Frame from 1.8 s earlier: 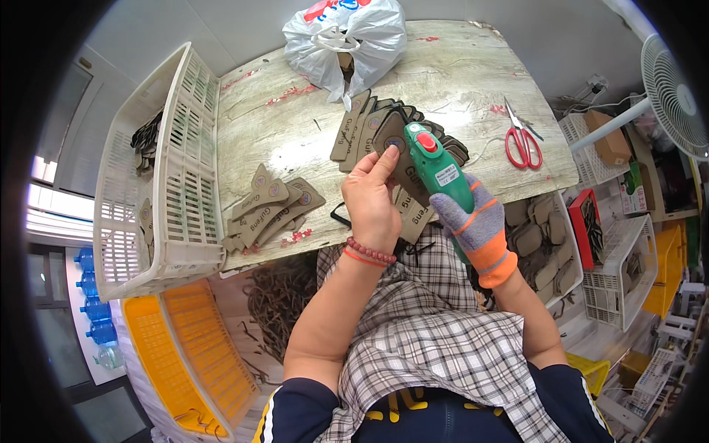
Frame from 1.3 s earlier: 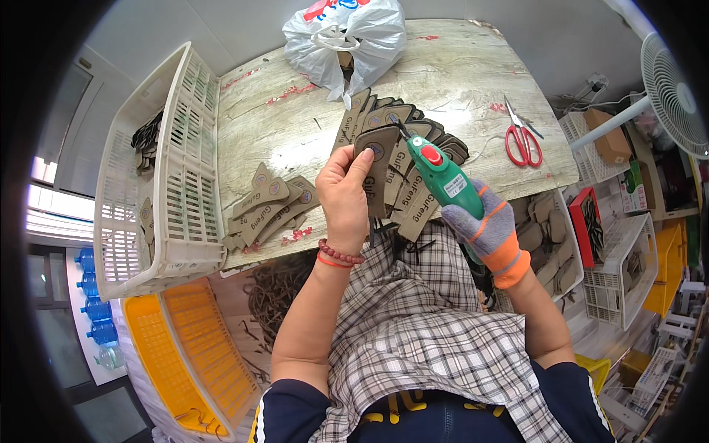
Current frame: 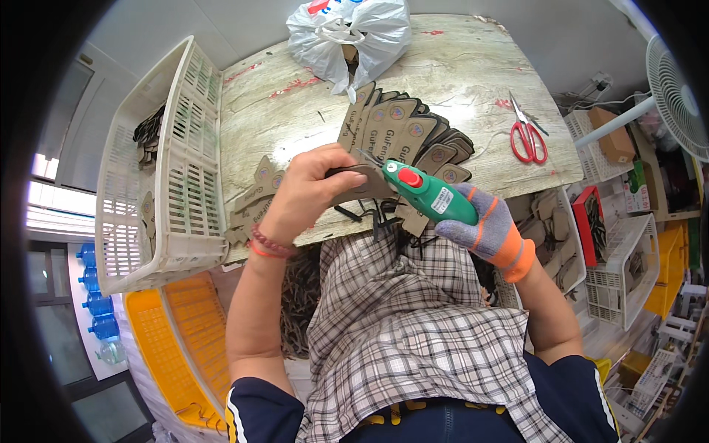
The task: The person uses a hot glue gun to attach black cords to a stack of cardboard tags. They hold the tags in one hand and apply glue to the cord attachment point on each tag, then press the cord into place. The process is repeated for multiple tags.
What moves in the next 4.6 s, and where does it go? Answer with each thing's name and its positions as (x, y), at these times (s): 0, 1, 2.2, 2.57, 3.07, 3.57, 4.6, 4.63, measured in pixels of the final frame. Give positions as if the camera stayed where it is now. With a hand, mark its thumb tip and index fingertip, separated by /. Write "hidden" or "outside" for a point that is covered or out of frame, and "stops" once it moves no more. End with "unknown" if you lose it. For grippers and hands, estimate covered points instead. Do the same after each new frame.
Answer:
green electric hand tool: (432, 195) (431, 170) (440, 177) (447, 184) (447, 194) (440, 199) (459, 191) (455, 185)
brown GuFeng tag: (360, 184) (269, 210) (269, 210) (269, 210) (269, 210) (269, 210) hidden hidden
brown GuFeng tag: (383, 133) (346, 128) (401, 178) (372, 174) (360, 162) (364, 180) (297, 209) (297, 209)
left hand: (358, 178)/(355, 177) (324, 108)/(325, 101) (385, 155)/(380, 154) (369, 148)/(369, 146) (364, 152)/(364, 152) (373, 176)/(371, 172) (385, 124)/(367, 118) (381, 121)/(366, 116)
right hand: (438, 230)/(440, 197) (426, 195)/(438, 179) (434, 210)/(446, 185) (445, 219)/(454, 189) (450, 232)/(459, 190) (443, 237)/(448, 197) (455, 215)/(465, 199) (453, 212)/(463, 197)

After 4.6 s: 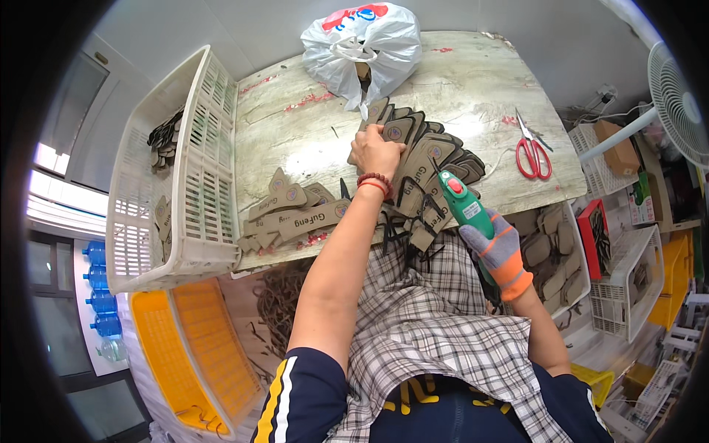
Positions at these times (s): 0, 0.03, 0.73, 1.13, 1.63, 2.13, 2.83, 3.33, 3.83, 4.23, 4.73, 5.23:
green electric hand tool: (465, 206) (462, 201) (447, 196) (452, 192) (459, 198) (462, 205) (449, 207) (434, 208) (437, 205) (438, 203) (447, 192) (424, 221)
brown GuFeng tag: (392, 138) (391, 140) (399, 156) (415, 175) (394, 183) (384, 174) (389, 193) (373, 168) (381, 171) (391, 174) (371, 173) (345, 181)
left hand: (395, 141)/(379, 134) (392, 138)/(378, 132) (389, 147)/(383, 149) (404, 162)/(401, 166) (389, 166)/(389, 164) (383, 166)/(381, 168) (391, 187)/(390, 185) (364, 161)/(354, 155) (371, 160)/(361, 159) (387, 165)/(374, 163) (353, 163)/(344, 160) (354, 183)/(347, 174)
right hand: (461, 229)/(471, 214) (459, 226)/(469, 212) (441, 220)/(452, 209) (445, 219)/(457, 204) (456, 227)/(465, 204) (462, 240)/(471, 205) (454, 239)/(460, 206) (430, 238)/(445, 216) (433, 235)/(447, 208) (433, 231)/(446, 210) (441, 221)/(453, 202) (421, 248)/(435, 226)

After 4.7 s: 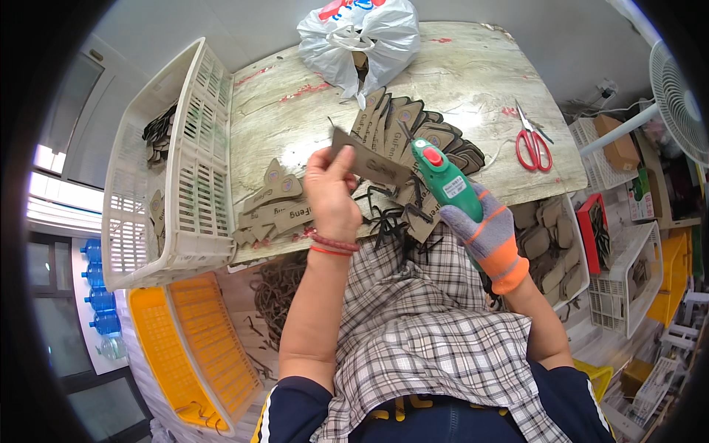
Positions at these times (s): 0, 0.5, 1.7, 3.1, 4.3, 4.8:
green electric hand tool: (446, 182) (423, 211) (461, 198) (449, 182) (462, 183) (467, 194)
brown GuFeng tag: (369, 162) (341, 170) (275, 198) stops
brown GuFeng tag: hidden hidden hidden (400, 140) (394, 165) (385, 154)
left hand: (350, 152)/(341, 149) (351, 173)/(344, 164) (317, 181)/(325, 177) (386, 128)/(382, 131) (385, 144)/(388, 143) (383, 147)/(381, 148)
right hand: (441, 212)/(453, 192) (420, 239)/(435, 217) (457, 225)/(467, 209) (441, 209)/(456, 191) (459, 217)/(470, 186) (467, 230)/(473, 193)

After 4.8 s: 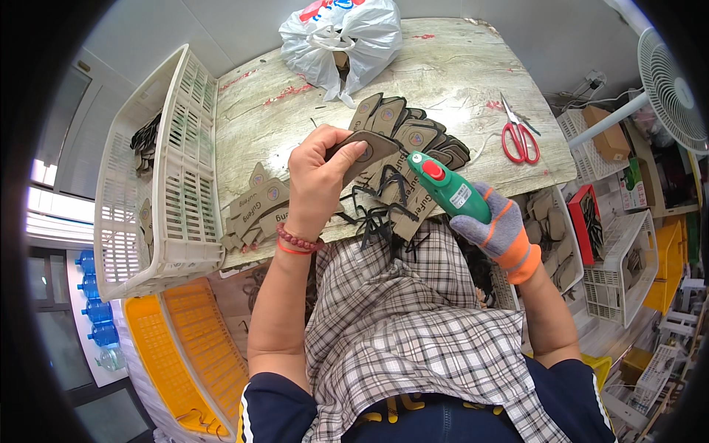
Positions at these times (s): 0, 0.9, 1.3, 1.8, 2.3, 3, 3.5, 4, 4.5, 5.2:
green electric hand tool: (450, 189) (440, 189) (425, 204) (426, 199) (452, 192) (419, 173) (438, 176) (443, 177) (445, 184) (442, 197)
brown GuFeng tag: (363, 153) (298, 131) (336, 162) (350, 165) (293, 214) stops
brown GuFeng tag: hidden hidden hidden hidden hidden (354, 127) (392, 143) (392, 178) (369, 160) (366, 170)
left hand: (361, 146)/(360, 147) (280, 150)/(278, 145) (353, 166)/(353, 161) (360, 169)/(358, 162) (350, 126)/(337, 118) (336, 116)/(335, 119) (381, 135)/(380, 139) (383, 153)/(384, 154) (363, 149)/(365, 148) (371, 168)/(366, 166)
right hand: (451, 226)/(457, 188) (439, 222)/(449, 195) (422, 234)/(436, 212) (426, 228)/(438, 207) (447, 219)/(459, 202) (413, 200)/(429, 182) (431, 204)/(443, 186) (439, 207)/(448, 184) (444, 219)/(451, 187) (447, 233)/(452, 193)

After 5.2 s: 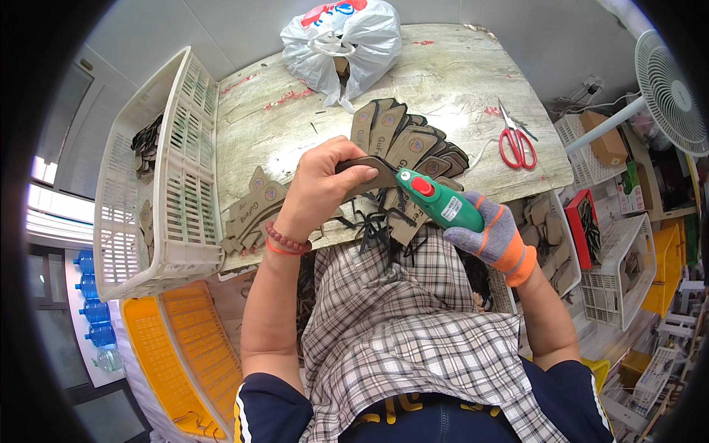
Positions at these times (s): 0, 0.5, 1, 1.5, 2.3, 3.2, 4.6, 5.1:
green electric hand tool: (440, 202) (441, 193) (423, 208) (424, 202) (447, 190) (433, 180) (445, 194) (434, 197)
brown GuFeng tag: (366, 175) (300, 143) (337, 164) (344, 163) (290, 216) stops
brown GuFeng tag: hidden hidden hidden hidden (369, 129) (386, 142) (362, 160) (365, 180)
left hand: (370, 173)/(366, 171) (285, 141)/(281, 136) (354, 170)/(345, 161) (366, 169)/(352, 158) (365, 126)/(351, 123) (375, 134)/(371, 134) (363, 153)/(362, 155) (372, 175)/(368, 174)
right hand: (444, 237)/(450, 198) (439, 226)/(448, 197) (420, 236)/(435, 216) (419, 229)/(431, 212) (442, 212)/(451, 202) (427, 208)/(440, 191) (446, 231)/(453, 195) (438, 233)/(442, 199)

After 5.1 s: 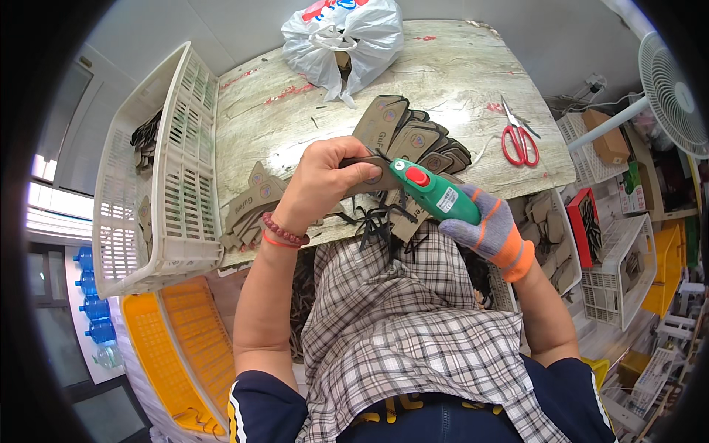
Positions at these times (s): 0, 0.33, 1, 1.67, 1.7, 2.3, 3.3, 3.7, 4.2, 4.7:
green electric hand tool: (435, 193) (448, 191) (431, 202) (430, 202) (430, 200) (453, 195) (432, 174) (441, 172) (448, 176) (453, 182)
brown GuFeng tag: (366, 175) (306, 183) (350, 154) (353, 153) (354, 154) (258, 200) stops
brown GuFeng tag: hidden hidden hidden hidden hidden hidden (379, 133) (398, 145) (388, 168) (377, 148)
left hand: (373, 171)/(370, 169) (316, 178)/(314, 179) (340, 168)/(341, 162) (374, 160)/(363, 151) (375, 160)/(364, 151) (315, 172)/(324, 169) (364, 118)/(357, 120) (391, 135)/(386, 138) (382, 142)/(380, 138) (369, 135)/(370, 134)
right hand: (439, 230)/(444, 195) (448, 222)/(454, 196) (428, 233)/(440, 208) (426, 230)/(439, 210) (426, 230)/(439, 210) (449, 221)/(457, 209) (424, 203)/(440, 186) (432, 204)/(446, 185) (441, 208)/(452, 182) (450, 215)/(460, 186)

